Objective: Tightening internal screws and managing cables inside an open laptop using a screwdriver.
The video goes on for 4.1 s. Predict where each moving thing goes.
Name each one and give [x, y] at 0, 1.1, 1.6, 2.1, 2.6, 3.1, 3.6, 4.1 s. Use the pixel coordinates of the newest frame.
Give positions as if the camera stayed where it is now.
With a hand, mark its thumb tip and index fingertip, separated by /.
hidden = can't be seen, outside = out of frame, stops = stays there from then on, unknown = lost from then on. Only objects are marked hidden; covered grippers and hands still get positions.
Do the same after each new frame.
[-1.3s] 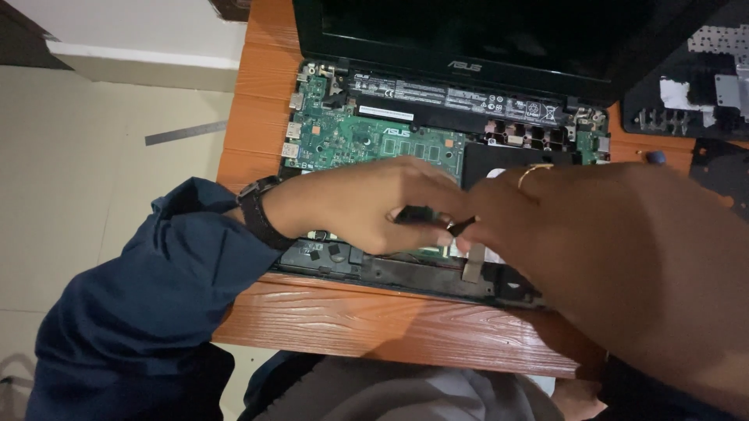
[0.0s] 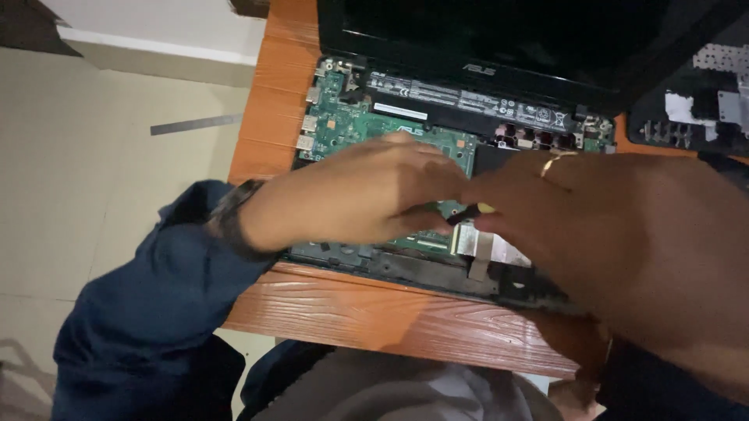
small black and yellow screwdriver: [466, 213] [369, 214] [371, 217] [369, 217] [358, 215] [348, 215] [343, 209] [365, 213]
left hand: [446, 226]/[475, 203] [371, 230]/[379, 217] [370, 237]/[380, 224] [370, 237]/[381, 226] [367, 241]/[374, 230] [366, 230]/[356, 233] [363, 224]/[364, 233] [361, 217]/[377, 225]
right hand: [506, 248]/[453, 183] [440, 258]/[380, 193] [443, 257]/[387, 192] [443, 268]/[387, 190] [438, 248]/[369, 203] [416, 292]/[349, 222] [414, 277]/[340, 215] [401, 231]/[370, 188]

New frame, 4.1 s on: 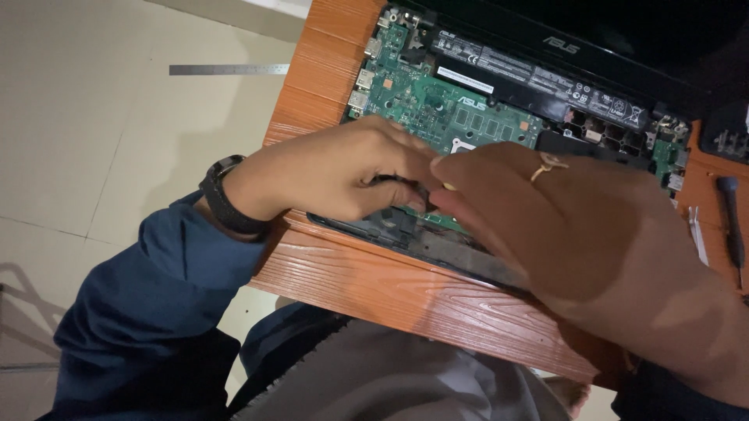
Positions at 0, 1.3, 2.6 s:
small black and yellow screwdriver: [435, 192] [407, 192] [417, 191]
left hand: [428, 196]/[445, 207] [436, 225]/[434, 206] [438, 205]/[433, 202]
right hand: [471, 217]/[451, 166] [476, 251]/[439, 182] [493, 262]/[437, 202]

